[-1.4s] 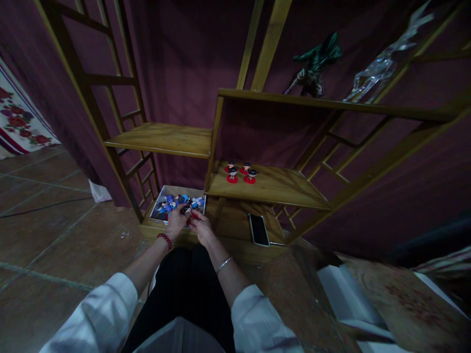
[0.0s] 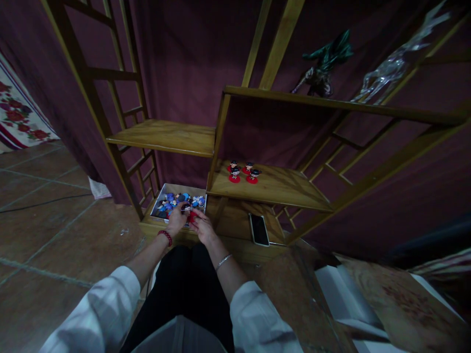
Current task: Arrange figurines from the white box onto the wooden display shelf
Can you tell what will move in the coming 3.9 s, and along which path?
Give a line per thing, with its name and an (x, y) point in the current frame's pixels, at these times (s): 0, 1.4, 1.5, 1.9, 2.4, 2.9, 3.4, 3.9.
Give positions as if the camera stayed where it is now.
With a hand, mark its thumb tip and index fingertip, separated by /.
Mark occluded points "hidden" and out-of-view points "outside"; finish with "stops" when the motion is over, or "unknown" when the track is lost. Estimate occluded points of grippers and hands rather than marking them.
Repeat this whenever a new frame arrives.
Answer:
small black-haired figurine in red: (188, 211) (187, 213) (187, 213) (189, 214) (190, 214) (194, 215) (196, 218) (198, 219)
left hand: (188, 212)/(188, 203) (191, 211)/(189, 208) (190, 212)/(189, 208) (192, 213)/(191, 209) (196, 214)/(195, 211) (195, 217)/(193, 213) stops

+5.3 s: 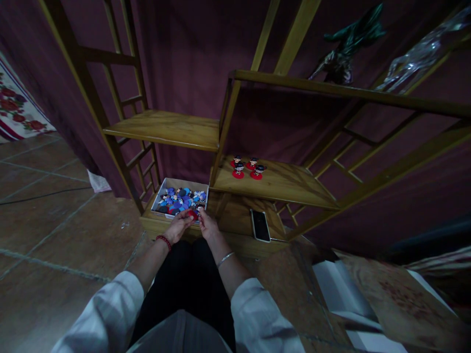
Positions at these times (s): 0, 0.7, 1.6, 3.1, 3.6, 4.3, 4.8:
round red figurine base: (191, 214) (192, 213) (193, 213) (196, 222) (196, 219) stops
right hand: (200, 209)/(200, 211) (198, 210)/(202, 204) (198, 211)/(202, 204) (199, 219)/(200, 209) stops

